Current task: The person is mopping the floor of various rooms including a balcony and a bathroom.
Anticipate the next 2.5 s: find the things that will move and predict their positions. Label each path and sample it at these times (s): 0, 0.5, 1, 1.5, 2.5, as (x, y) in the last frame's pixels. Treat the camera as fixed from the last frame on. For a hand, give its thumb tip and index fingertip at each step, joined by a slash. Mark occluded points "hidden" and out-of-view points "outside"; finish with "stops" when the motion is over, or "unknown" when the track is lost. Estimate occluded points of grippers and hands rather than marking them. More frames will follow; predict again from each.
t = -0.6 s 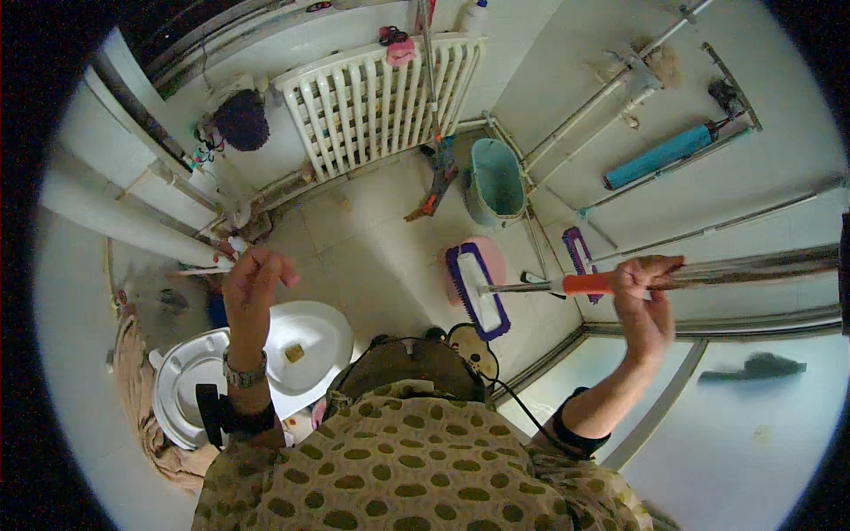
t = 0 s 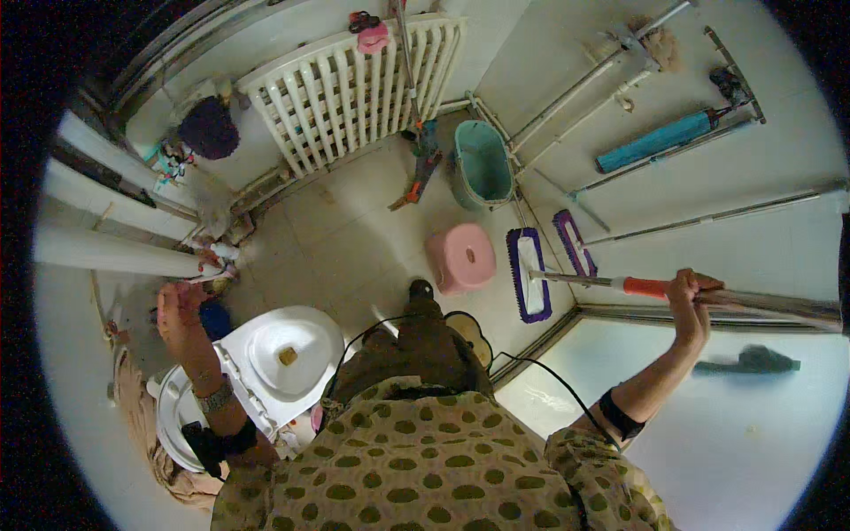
purple-and-white flat mop with orange grips: (643, 287) (634, 173) (652, 200) (619, 160) (619, 160)
left hand: (174, 290)/(183, 285) (223, 219)/(241, 228) (218, 224)/(226, 224) (182, 227)/(175, 223) (163, 139)/(130, 144)
right hand: (706, 291)/(715, 286) (639, 213)/(644, 208) (613, 201)/(605, 193) (578, 236)/(582, 228) (476, 29)/(471, 29)

